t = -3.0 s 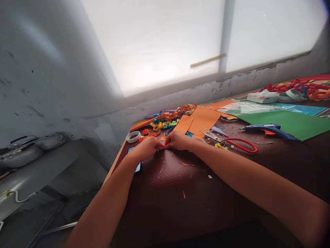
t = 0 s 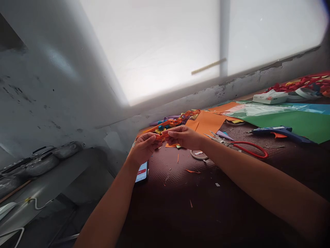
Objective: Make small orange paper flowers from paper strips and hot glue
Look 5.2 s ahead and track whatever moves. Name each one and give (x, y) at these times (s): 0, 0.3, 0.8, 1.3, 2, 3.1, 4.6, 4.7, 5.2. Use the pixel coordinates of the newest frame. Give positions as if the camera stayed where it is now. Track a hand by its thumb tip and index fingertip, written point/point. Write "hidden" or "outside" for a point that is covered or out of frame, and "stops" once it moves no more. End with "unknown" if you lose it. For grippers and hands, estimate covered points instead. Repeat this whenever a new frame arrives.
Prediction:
left hand: (156, 137)/(157, 137) (154, 135)/(158, 133) (155, 135)/(155, 135) (157, 135)/(157, 135) (157, 138)/(157, 137) (159, 135)/(158, 134) (166, 137)/(163, 130) (165, 136)/(164, 133) (161, 134)/(164, 135)

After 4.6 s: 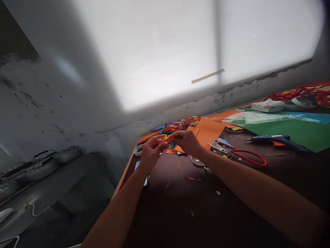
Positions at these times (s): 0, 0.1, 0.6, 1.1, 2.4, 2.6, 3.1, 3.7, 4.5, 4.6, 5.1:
orange paper strip: (166, 141) (166, 141) (166, 141) (167, 142) (189, 134) (183, 131) (177, 129) (187, 134) (190, 135) stops
thin white tape roll: (198, 162) (198, 162) (198, 162) (198, 162) (203, 157) (199, 155) (186, 133) (194, 141) (198, 144) (199, 145) (201, 146)
left hand: (168, 143)/(165, 137) (167, 142)/(166, 139) (163, 141)/(166, 141) (167, 145)/(169, 148) (190, 136)/(187, 145) (185, 133)/(183, 142) (180, 131)/(180, 139) (190, 135)/(188, 144) (191, 136)/(191, 148) stops
right hand: (168, 141)/(168, 139) (168, 140)/(168, 139) (169, 140)/(167, 141) (170, 141)/(167, 143) (198, 159)/(203, 159) (198, 160)/(203, 160) (190, 141)/(188, 141) (193, 140)/(188, 135) (190, 140)/(194, 142) stops

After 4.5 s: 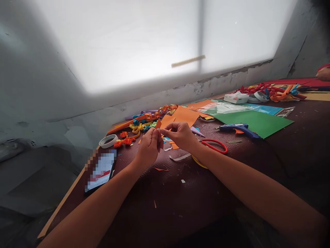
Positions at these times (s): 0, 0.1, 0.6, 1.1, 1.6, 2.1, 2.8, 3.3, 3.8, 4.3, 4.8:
orange paper strip: (158, 125) (159, 125) (159, 125) (160, 127) (159, 129) (163, 129) (161, 134) (161, 133) (160, 131) stops
thin white tape roll: (165, 136) (166, 137) (167, 139) (167, 139) (171, 140) (173, 139) (171, 140) (170, 139) (171, 140) hidden hidden
left hand: (159, 128)/(160, 140) (160, 128)/(160, 140) (160, 127)/(160, 140) (160, 131)/(163, 140) (164, 135)/(164, 140) (165, 136)/(166, 139) (164, 135)/(162, 124) (163, 134)/(162, 122) (161, 133)/(159, 119) (165, 134)/(167, 128) (168, 134)/(164, 125)
right hand: (158, 132)/(163, 134) (158, 132)/(164, 134) (157, 132)/(164, 135) (158, 131)/(163, 136) (160, 130)/(162, 127) (164, 129)/(163, 132) (164, 133)/(162, 135) (165, 133)/(161, 134) (163, 132)/(162, 133) stops

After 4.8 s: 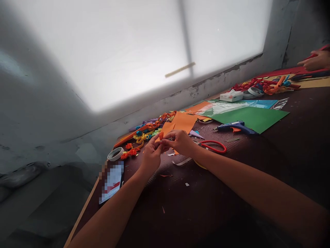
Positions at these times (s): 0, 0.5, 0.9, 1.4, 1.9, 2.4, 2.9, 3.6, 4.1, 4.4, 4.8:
orange paper strip: (161, 137) (161, 137) (161, 136) (161, 137) (159, 137) (160, 137) (160, 137) (161, 145) stops
left hand: (168, 141)/(164, 133) (168, 141)/(165, 133) (167, 141)/(164, 133) (166, 140)/(161, 136) (164, 141)/(159, 135) (165, 142)/(162, 132) (167, 141)/(162, 135) (162, 140)/(161, 142) (160, 138)/(157, 137) (158, 139)/(156, 136) (157, 138)/(154, 141)
right hand: (162, 141)/(162, 142) (161, 141)/(162, 142) (164, 138)/(163, 140) (163, 140)/(163, 143) (164, 138)/(165, 140) (161, 140)/(168, 142) (163, 138)/(169, 139) (163, 140)/(164, 140) (158, 153)/(163, 142) (160, 152)/(162, 142) (162, 147)/(160, 146)

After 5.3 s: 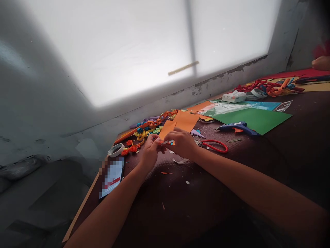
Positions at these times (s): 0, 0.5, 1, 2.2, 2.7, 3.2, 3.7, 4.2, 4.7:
left hand: (162, 138)/(159, 139) (165, 139)/(161, 141) (163, 143)/(160, 137) (162, 144)/(161, 144) (163, 144)/(161, 143) (164, 146)/(164, 146) (164, 150)/(165, 152) (166, 148)/(164, 146) (165, 145)/(164, 147)
right hand: (163, 144)/(164, 143) (164, 143)/(165, 139) (167, 141)/(165, 136) (168, 140)/(166, 141) (165, 146)/(166, 144) (164, 146)/(168, 142) (166, 146)/(167, 147) (166, 146)/(167, 146) (166, 145)/(164, 144)

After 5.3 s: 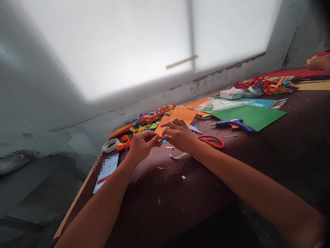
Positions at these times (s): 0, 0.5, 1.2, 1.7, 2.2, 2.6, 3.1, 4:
orange paper strip: (160, 140) (161, 137) (160, 138) (157, 136) (157, 133) (159, 136) (160, 138) (157, 137)

